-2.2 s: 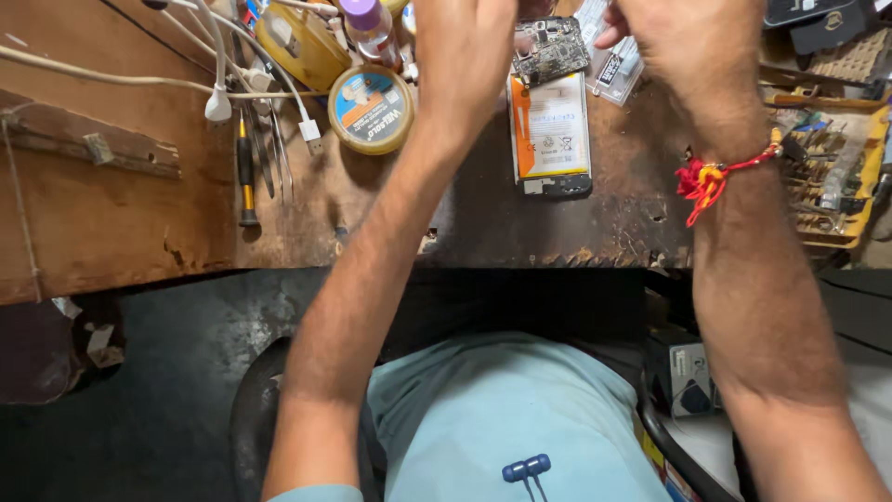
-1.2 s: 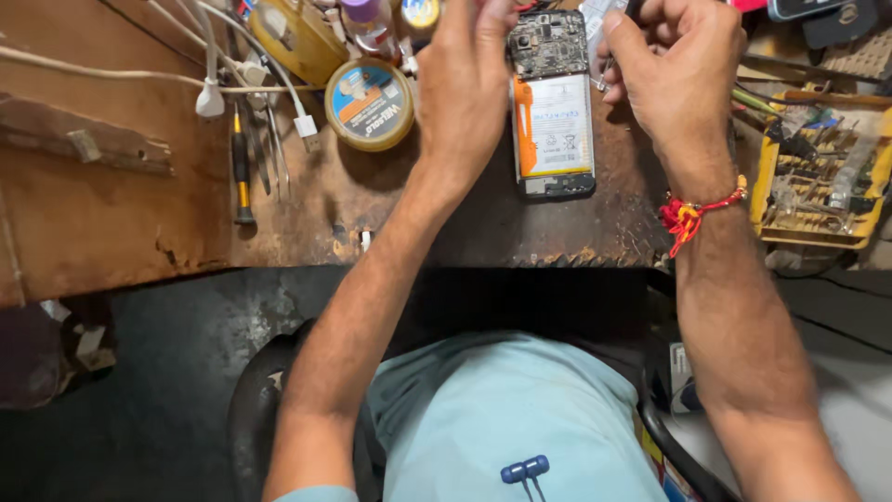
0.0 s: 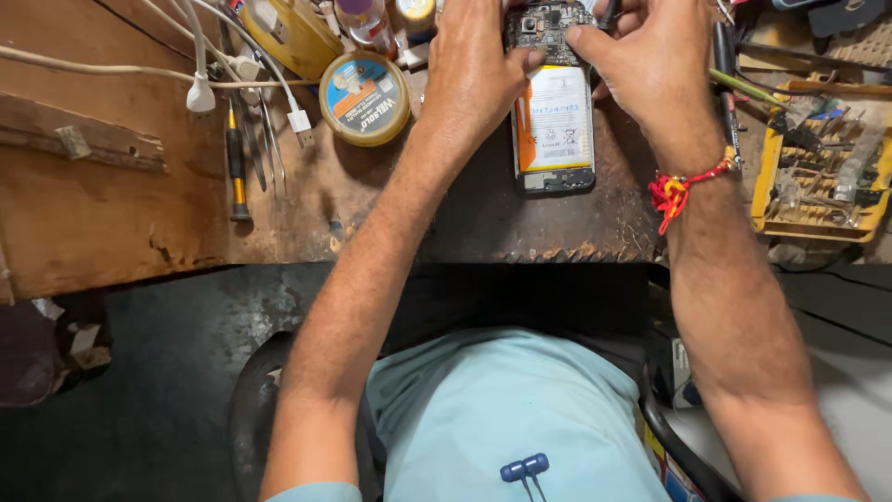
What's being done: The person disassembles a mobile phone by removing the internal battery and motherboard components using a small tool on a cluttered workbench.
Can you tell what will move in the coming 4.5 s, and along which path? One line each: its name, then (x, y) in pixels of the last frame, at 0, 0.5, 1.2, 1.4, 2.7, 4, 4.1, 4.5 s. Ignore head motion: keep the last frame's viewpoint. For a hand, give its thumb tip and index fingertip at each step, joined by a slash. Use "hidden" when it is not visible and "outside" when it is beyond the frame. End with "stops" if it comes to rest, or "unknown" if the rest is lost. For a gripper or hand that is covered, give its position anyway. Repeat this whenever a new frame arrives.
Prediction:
phone motherboard: (549, 33) (552, 17) (548, 23) (548, 26) (531, 24) stops
white and black multimeter probe: (609, 13) hidden hidden hidden (607, 8) (596, 10) (596, 10) outside
left hand: (534, 48)/outside outside outside outside (481, 3)/outside (484, 6)/(473, 3) (486, 5)/(474, 3) (485, 6)/outside
right hand: (576, 28)/(604, 12) outside outside outside (559, 34)/(561, 21) (550, 29)/(551, 25) (550, 29)/(551, 25) outside/(611, 10)

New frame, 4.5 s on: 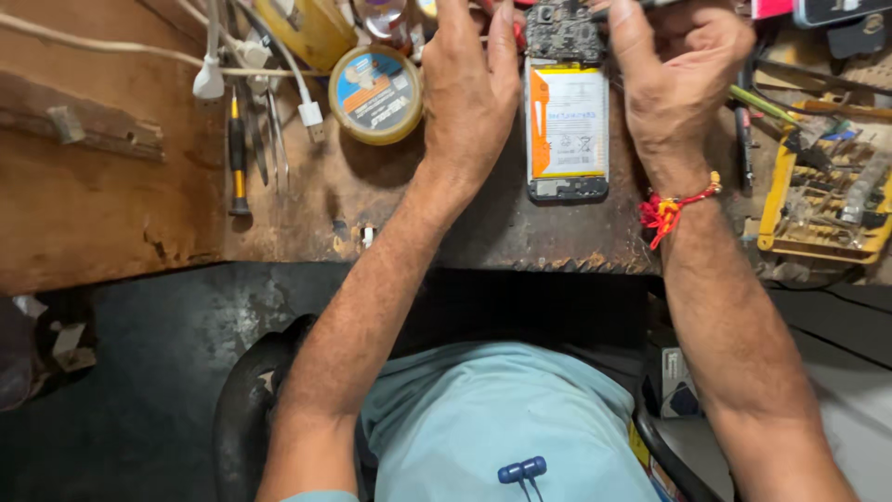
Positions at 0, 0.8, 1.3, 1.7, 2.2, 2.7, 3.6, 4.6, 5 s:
red multimeter probe: (488, 8) (480, 4) (481, 5) (482, 4) (480, 3) outside outside stops
right hand: (620, 1)/(627, 19) (599, 16)/(600, 5) (585, 17)/(589, 12) (581, 23)/(587, 14) (580, 19)/(585, 14) (583, 9)/(593, 2) (583, 9)/(592, 4) (584, 16)/(588, 13) (583, 15)/(587, 11)

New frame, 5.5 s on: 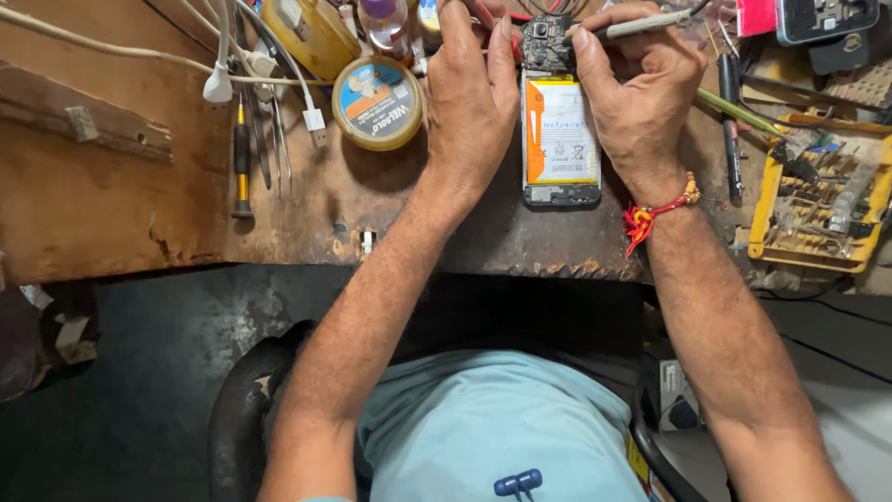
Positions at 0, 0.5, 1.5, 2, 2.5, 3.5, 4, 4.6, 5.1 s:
opened smartphone with exposed battery: (559, 117) (559, 117) (559, 117) (559, 117) (559, 117) (560, 129) (563, 99) (554, 97) (553, 95)
phone motherboard: (549, 43) (549, 43) (549, 43) (549, 43) (549, 43) (549, 43) (611, 34) (596, 31) (598, 28)
red multimeter probe: (481, 13) (480, 14) (482, 7) outside hidden hidden hidden hidden hidden
left hand: (504, 21)/(486, 17) (503, 21)/(483, 13) (504, 18)/(488, 13) outside unknown
right hand: (581, 33)/(587, 30) (578, 37)/(583, 30) (585, 26)/(588, 22) (591, 3)/outside (605, 77)/(617, 82) (604, 126)/(615, 118) (673, 24)/(679, 8) (616, 34)/(631, 20) (631, 6)/(632, 2)

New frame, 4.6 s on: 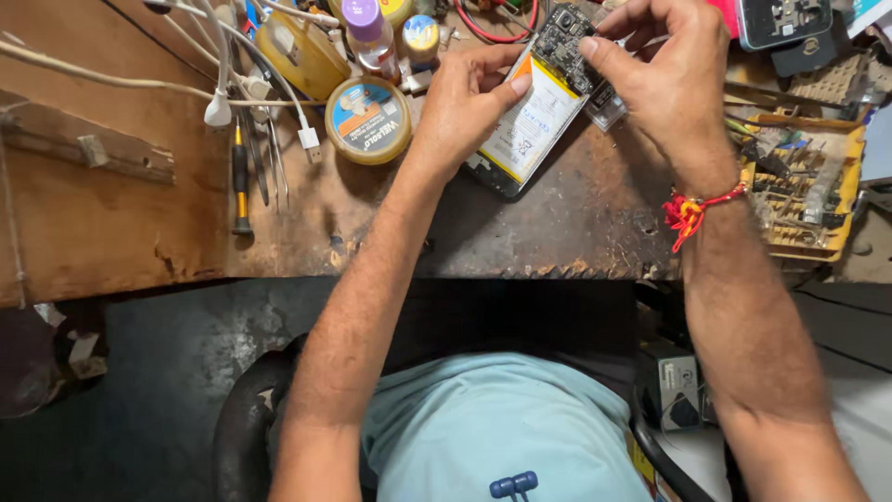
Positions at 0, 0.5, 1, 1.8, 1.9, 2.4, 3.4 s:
opened smartphone with exposed battery: (538, 107) (537, 105) (540, 111) (561, 109) (565, 115) (565, 119) (559, 85)
phone motherboard: (571, 46) (573, 44) (575, 49) (582, 43) (584, 46) (581, 55) (573, 26)
left hand: (530, 82)/(539, 50) (528, 80)/(539, 48) (548, 7)/(556, 17) (550, 23)/(567, 23) (550, 36)/(567, 28) (557, 42)/(563, 47) (521, 3)/(572, 9)
right hand: (593, 47)/(606, 33) (604, 21)/(605, 17) (582, 42)/(584, 33) (591, 35)/(596, 20) (595, 38)/(596, 21) (568, 13)/(575, 8) (614, 5)/(618, 8)

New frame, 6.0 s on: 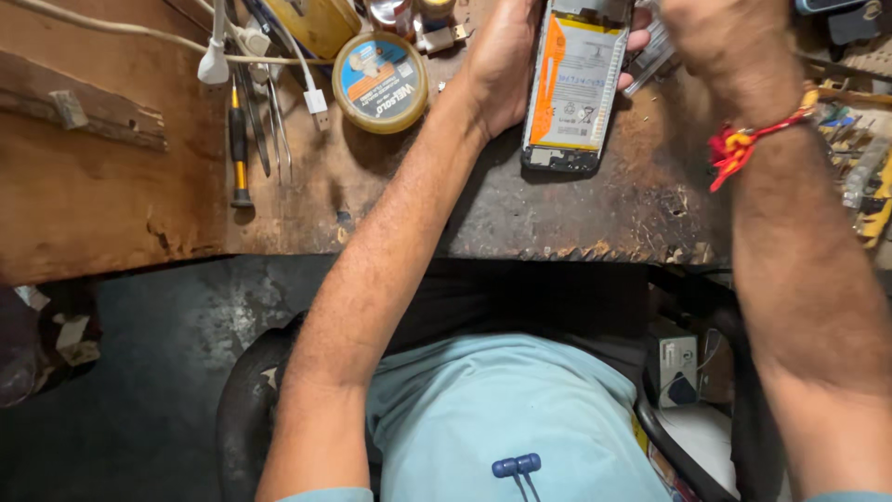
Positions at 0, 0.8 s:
right hand: (646, 31)/(643, 12) (684, 33)/(676, 24)

